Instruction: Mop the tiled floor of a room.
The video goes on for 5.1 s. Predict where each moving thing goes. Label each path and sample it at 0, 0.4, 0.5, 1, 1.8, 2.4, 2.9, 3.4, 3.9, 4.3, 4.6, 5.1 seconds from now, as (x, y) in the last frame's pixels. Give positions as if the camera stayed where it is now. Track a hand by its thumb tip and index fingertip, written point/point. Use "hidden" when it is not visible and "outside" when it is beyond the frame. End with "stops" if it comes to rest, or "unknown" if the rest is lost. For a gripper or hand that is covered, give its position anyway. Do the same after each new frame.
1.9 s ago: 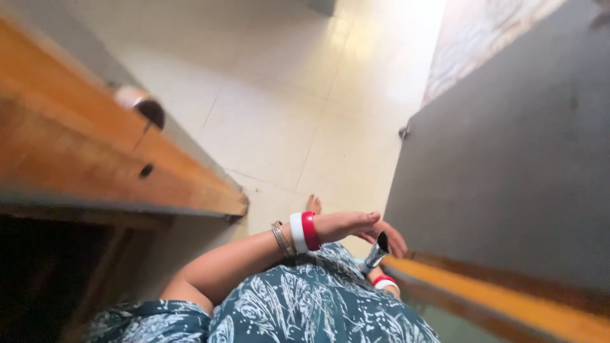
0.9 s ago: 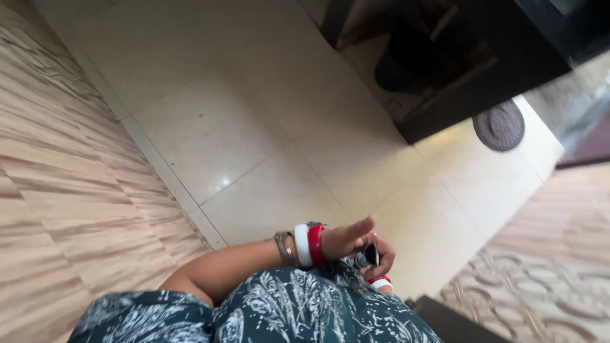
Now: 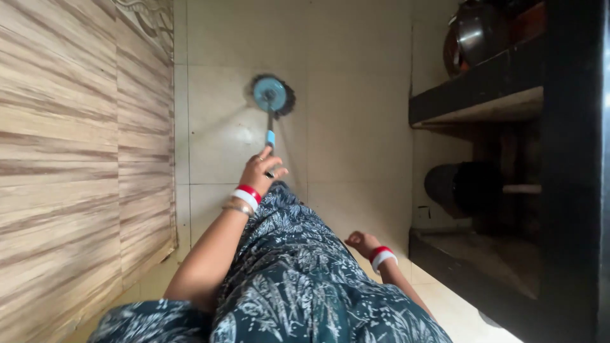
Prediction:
spin mop with blue head and metal handle: (271, 120) (258, 110) (252, 106) (247, 125) outside (252, 49) outside (201, 31) outside outside (212, 53) outside
left hand: (287, 169)/(279, 163) (249, 152)/(258, 152) (247, 154)/(251, 157) (234, 185)/(227, 188) (265, 20)/(266, 42) (269, 113)/(258, 105) outside (201, 100)/(192, 87) (182, 2)/outside (197, 17)/outside (186, 105)/(183, 94) outside
right hand: (345, 241)/(350, 240) (365, 230)/(368, 230) (365, 215)/(368, 215) (344, 163)/(343, 160) (387, 100)/(386, 106) (372, 116)/(370, 119) (340, 120)/(343, 124) (315, 83)/(317, 89) (317, 108)/(318, 111) (312, 100)/(314, 105) (312, 96)/(312, 101) (311, 111)/(312, 115)

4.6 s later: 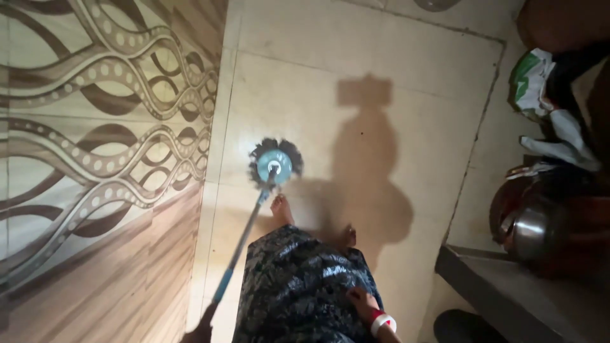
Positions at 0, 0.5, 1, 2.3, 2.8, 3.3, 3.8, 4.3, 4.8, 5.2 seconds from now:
spin mop with blue head and metal handle: (251, 222) (311, 89) (315, 145) (353, 184) (358, 195) (442, 106) (419, 232) (460, 102) (436, 223) (429, 189)
left hand: (217, 310)/(215, 287) (283, 150)/(280, 134) (283, 234)/(280, 220) (319, 274)/(315, 255) (345, 281)/(337, 257) (412, 179)/(393, 160) (314, 290)/(302, 283) (328, 271)/(318, 263) (321, 284)/(314, 279) (304, 301)/(299, 299)
right hand: (348, 293)/(347, 292) (344, 310)/(343, 309) (370, 308)/(369, 306) (340, 260)/(329, 258) (321, 245)/(320, 251) (441, 176)/(436, 181) (431, 320)/(433, 314) (441, 168)/(446, 164) (440, 309)/(445, 292) (427, 268)/(421, 257)

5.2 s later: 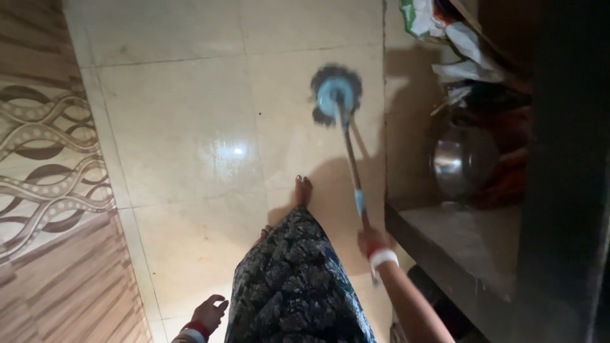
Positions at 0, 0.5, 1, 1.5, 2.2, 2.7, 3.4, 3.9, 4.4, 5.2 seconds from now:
spin mop with blue head and metal handle: (349, 148) (348, 109) (357, 226) (369, 55) (360, 239) (358, 225) (339, 124) (359, 272) (342, 192) (279, 228)
left hand: (229, 301)/(227, 299) (236, 296)/(234, 293) (232, 301)/(231, 299) (231, 286)/(231, 284) (223, 326)/(222, 321) outside (251, 339)/(249, 336) outside outside (254, 322)/(258, 318)
right hand: (365, 230)/(359, 221) (364, 194)/(366, 169) (378, 326)/(382, 304) (376, 143)/(373, 132) (364, 336)/(376, 308) (378, 329)/(374, 306) (370, 211)/(368, 204) outside/(397, 338) (379, 282)/(381, 271) (268, 309)/(268, 308)

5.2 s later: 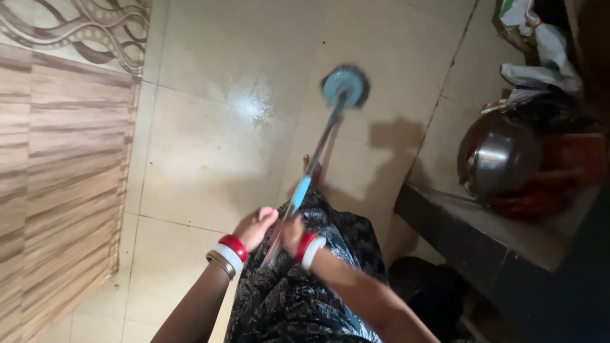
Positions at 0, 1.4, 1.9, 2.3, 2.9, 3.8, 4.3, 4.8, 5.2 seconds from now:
spin mop with blue head and metal handle: (322, 143) (312, 88) (258, 209) (294, 50) (244, 139) (231, 74) (214, 54) (189, 101) (171, 134)
left hand: (275, 214)/(274, 217) (275, 173)/(275, 151) (230, 308)/(221, 289) (266, 125)/(260, 119) (208, 238)/(204, 219) (217, 163)/(211, 150) (197, 140)/(194, 131) unknown
right hand: (281, 219)/(280, 218) (350, 245)/(348, 240) (337, 243)/(336, 238) (353, 236)/(351, 233) (336, 251)/(335, 247) (322, 242)/(322, 239) (328, 244)/(327, 243) (283, 247)/(288, 245) (272, 231)/(276, 231)

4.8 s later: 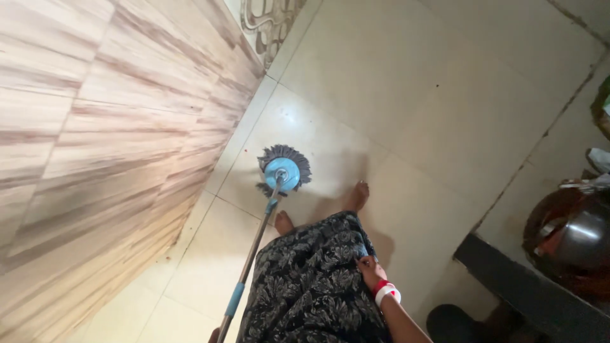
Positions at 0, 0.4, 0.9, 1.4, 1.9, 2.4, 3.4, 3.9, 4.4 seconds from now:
spin mop with blue head and metal handle: (324, 103) (292, 127) (328, 9) (240, 177) (280, 78) (329, 22) (272, 194) (385, 106) (294, 224)
right hand: (358, 261)/(360, 261) (355, 243)/(355, 243) (381, 247)/(379, 245) (339, 246)/(340, 247) (350, 249)/(350, 249) (362, 258)/(359, 256) (340, 288)/(340, 287) (365, 310)/(364, 306) (345, 322)/(343, 321)

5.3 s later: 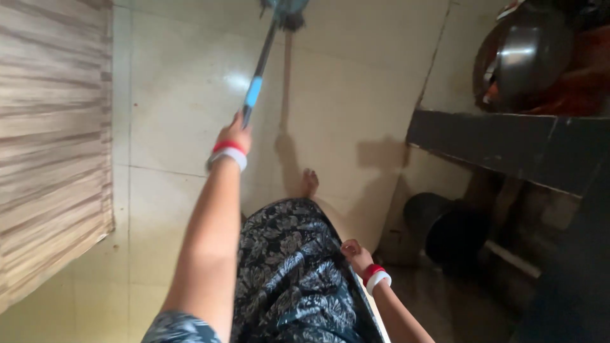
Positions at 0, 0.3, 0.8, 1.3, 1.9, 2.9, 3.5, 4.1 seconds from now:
spin mop with blue head and metal handle: (267, 48) (289, 47) (244, 241) (293, 149) (348, 96) (363, 140) (404, 144) (385, 225)
left hand: (249, 128)/(239, 111) (280, 127)/(271, 105) outside/(200, 327) (262, 240)/(254, 221) (317, 179)/(311, 161) (343, 230)/(336, 214) (315, 251)/(306, 234) (288, 302)/(283, 284)
right hand: (344, 248)/(343, 245) (352, 257)/(350, 255) (338, 269)/(341, 266) (353, 266)/(353, 265) (361, 234)/(360, 229) (331, 210)/(329, 211) (398, 218)/(405, 207) (371, 303)/(384, 289)

